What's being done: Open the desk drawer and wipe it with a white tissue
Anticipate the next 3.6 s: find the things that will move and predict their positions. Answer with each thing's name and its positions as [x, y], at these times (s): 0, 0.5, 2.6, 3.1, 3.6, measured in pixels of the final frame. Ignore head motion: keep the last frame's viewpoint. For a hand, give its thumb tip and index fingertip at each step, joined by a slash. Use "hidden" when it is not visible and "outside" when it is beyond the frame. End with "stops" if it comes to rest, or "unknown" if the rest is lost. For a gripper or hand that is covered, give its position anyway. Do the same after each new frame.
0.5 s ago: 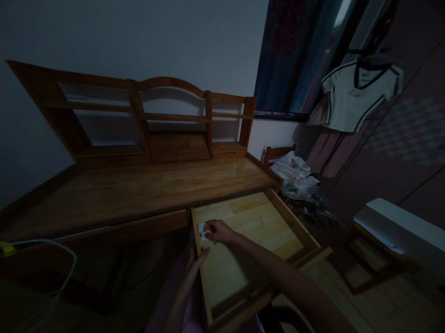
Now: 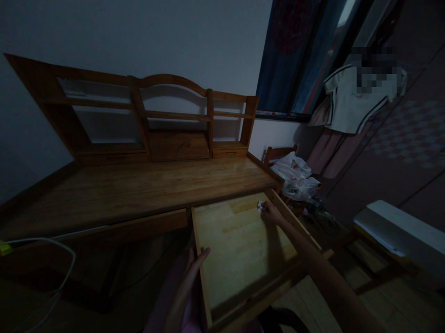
white tissue: [261, 206] [267, 217] [296, 245] [264, 241] [229, 246]
right hand: [263, 210]/[260, 208] [267, 220]/[267, 217] [288, 239]/[284, 236] [262, 239]/[262, 238] [229, 247]/[228, 244]

